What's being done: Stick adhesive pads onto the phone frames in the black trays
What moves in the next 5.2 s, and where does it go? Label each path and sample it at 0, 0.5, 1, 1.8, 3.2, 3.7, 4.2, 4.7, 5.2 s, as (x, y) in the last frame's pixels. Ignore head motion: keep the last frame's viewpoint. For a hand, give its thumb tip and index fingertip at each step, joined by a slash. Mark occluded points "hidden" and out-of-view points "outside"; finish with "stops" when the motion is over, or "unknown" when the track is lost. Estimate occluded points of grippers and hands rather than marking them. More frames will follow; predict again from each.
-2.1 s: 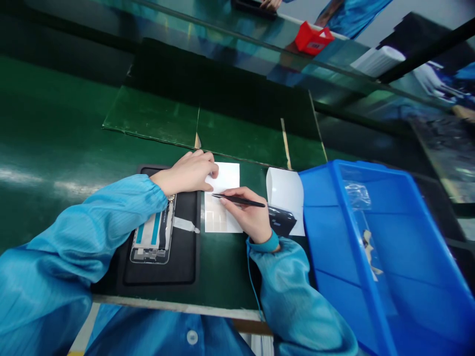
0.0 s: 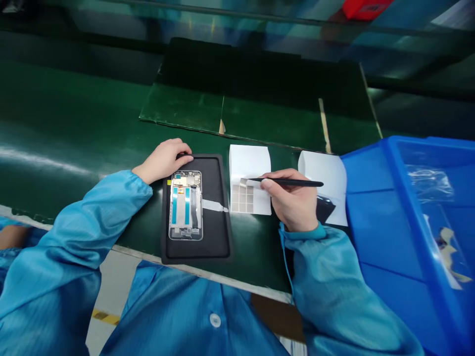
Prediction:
black tweezers: (288, 182) (255, 196) (252, 198) (252, 199) (258, 198) (253, 201) (239, 193) (232, 200) (224, 199)
black tray with phone frame: (195, 209) (208, 219) (207, 219) (208, 220) (208, 215) (206, 216) stops
small gray adhesive pad: (245, 182) (211, 196) (210, 196) (209, 193) (220, 192) (212, 198) (201, 194) (197, 203) (192, 202)
left hand: (192, 158)/(191, 158) (208, 181)/(207, 183) (210, 193)/(210, 192) (208, 187)/(208, 188) (210, 185)/(211, 184) (186, 185)/(189, 185) (183, 179)/(185, 179) (182, 181)/(184, 181) (181, 195)/(183, 193)
right hand: (261, 181)/(268, 176) (226, 193)/(233, 191) (226, 196)/(233, 193) (227, 197)/(235, 191) (234, 194)/(242, 193) (226, 197)/(235, 196) (213, 192)/(220, 191) (207, 200)/(215, 199) (202, 199)/(207, 199)

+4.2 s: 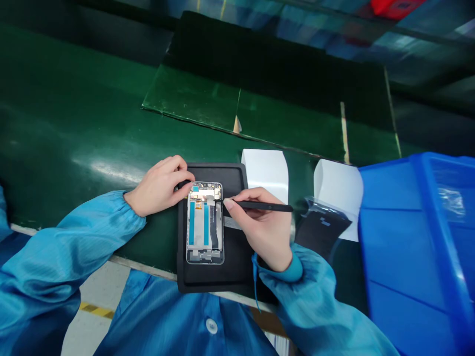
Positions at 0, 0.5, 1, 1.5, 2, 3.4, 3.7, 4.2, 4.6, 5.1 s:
black tweezers: (258, 206) (249, 213) (240, 211) (240, 212) (240, 212) (240, 214) (243, 214) (247, 211) (245, 210) (253, 205)
small gray adhesive pad: (211, 201) (205, 210) (199, 209) (200, 209) (200, 209) (200, 209) (200, 208) (199, 209) (199, 209) hidden
left hand: (191, 183)/(192, 181) (190, 185)/(191, 184) (188, 202)/(189, 198) (188, 201)/(190, 198) (188, 200)/(191, 198) (190, 215)/(195, 208) (190, 216)/(194, 210) (187, 225)/(199, 213) (185, 221)/(195, 205) (181, 208)/(168, 218)
right hand: (227, 201)/(234, 201) (219, 210)/(227, 209) (213, 208)/(219, 209) (212, 209)/(219, 208) (212, 209)/(218, 209) (212, 210)/(218, 209) (215, 209)/(222, 210) (219, 205)/(226, 204) (219, 204)/(224, 203) (228, 202)/(233, 200)

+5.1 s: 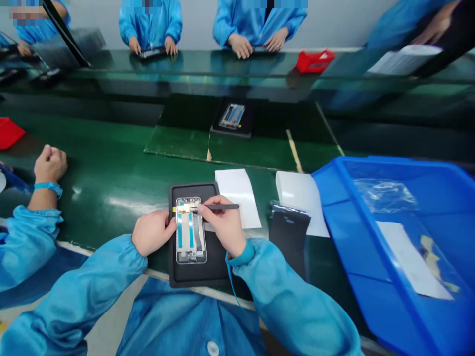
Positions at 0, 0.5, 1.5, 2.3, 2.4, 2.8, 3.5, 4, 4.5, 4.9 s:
black tweezers: (218, 207) (247, 201) (229, 215) (268, 200) (265, 199) (267, 204) (265, 206) (266, 206) (276, 205) (276, 207)
black tray with phone frame: (196, 234) (144, 214) (23, 166) (23, 166) (23, 166) (23, 166) hidden hidden hidden hidden
black tray with phone frame: (234, 117) (234, 117) (212, 128) (184, 232) (186, 232) stops
right hand: (200, 205)/(206, 206) (229, 198)/(233, 200) (226, 208)/(223, 212) (248, 198)/(253, 193) (246, 202)/(250, 195) (246, 204)/(250, 201) (248, 207)/(250, 204) (248, 206)/(251, 204) (253, 206)/(258, 204) (253, 208)/(258, 205)

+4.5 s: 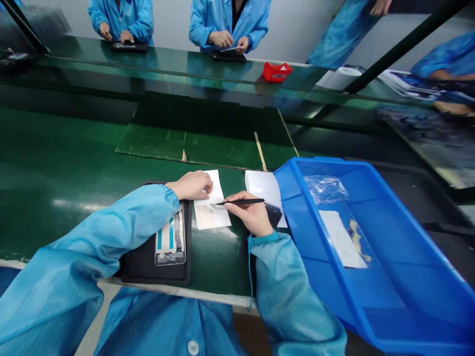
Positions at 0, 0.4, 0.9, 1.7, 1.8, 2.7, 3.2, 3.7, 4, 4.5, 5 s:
black tweezers: (243, 202) (242, 203) (240, 204) (244, 202) (241, 201) (194, 212) stops
small gray adhesive pad: (212, 207) (212, 208) (210, 206) (213, 205) (212, 206) (166, 216) stops
left hand: (207, 195)/(209, 194) (212, 209)/(212, 205) (211, 203)/(210, 204) (175, 192)/(174, 194) (165, 199)/(165, 201) (158, 215)/(161, 215) (159, 215)/(161, 216) (159, 214)/(160, 215) (159, 215)/(160, 215) (159, 215)/(160, 216) (160, 219)/(163, 215)
right hand: (224, 204)/(228, 201) (223, 206)/(228, 202) (221, 207)/(225, 202) (225, 202)/(230, 201) (224, 202)/(229, 201) (177, 214)/(182, 213) stops

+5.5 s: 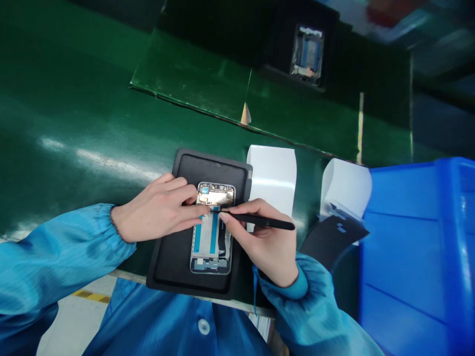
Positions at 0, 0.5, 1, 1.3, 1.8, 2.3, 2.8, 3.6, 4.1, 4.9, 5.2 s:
black tweezers: (258, 220) (264, 218) (264, 214) (265, 214) (264, 211) (274, 210) (254, 209) (287, 210) (301, 214) (309, 206) (309, 211)
black tray with phone frame: (200, 225) (200, 225) (200, 225) (200, 225) (200, 225) (192, 256) hidden hidden hidden hidden hidden
black tray with phone frame: (302, 48) (302, 48) (302, 48) (302, 48) (302, 48) (302, 48) (302, 48) (283, 37) (200, 50) (196, 231) (196, 231)
left hand: (199, 217)/(205, 208) (199, 218)/(207, 208) (192, 229)/(209, 217) (193, 232)/(204, 210) (185, 193)/(174, 193) (131, 162)/(115, 169) (190, 82)/(173, 81) (250, 46)/(234, 52) outside/(136, 11) (258, 177)/(259, 175) (255, 188)/(257, 186)
right hand: (224, 214)/(231, 212) (228, 215)/(235, 210) (233, 208)/(242, 202) (234, 207)/(242, 202) (234, 206)/(242, 201) (245, 202)/(249, 199) (242, 204)/(241, 204) (278, 200)/(271, 199) (290, 202)/(283, 197) (285, 207)/(283, 199) (284, 211)/(282, 204)

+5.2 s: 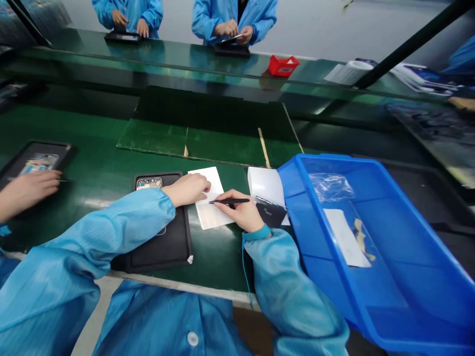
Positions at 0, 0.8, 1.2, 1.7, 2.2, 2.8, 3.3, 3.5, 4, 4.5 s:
black tweezers: (231, 201) (231, 203) (240, 200) (244, 203) (243, 203) (242, 202) (243, 203) (243, 202) (243, 203) (247, 202)
left hand: (203, 195)/(206, 194) (203, 196)/(206, 193) (203, 194)/(205, 193) (209, 202)/(211, 204) (210, 201)/(212, 203) (210, 200)/(211, 203) (209, 200)/(211, 203) (207, 200)/(210, 203) (210, 201)/(211, 202) (168, 181)/(166, 180)
right hand: (215, 203)/(218, 201) (215, 204)/(218, 202) (222, 202)/(227, 199) (222, 203)/(227, 201) (223, 204)/(228, 201) (223, 204)/(228, 201) (222, 204)/(227, 201) (223, 204)/(229, 201) (222, 204)/(228, 202) (225, 200)/(231, 199)

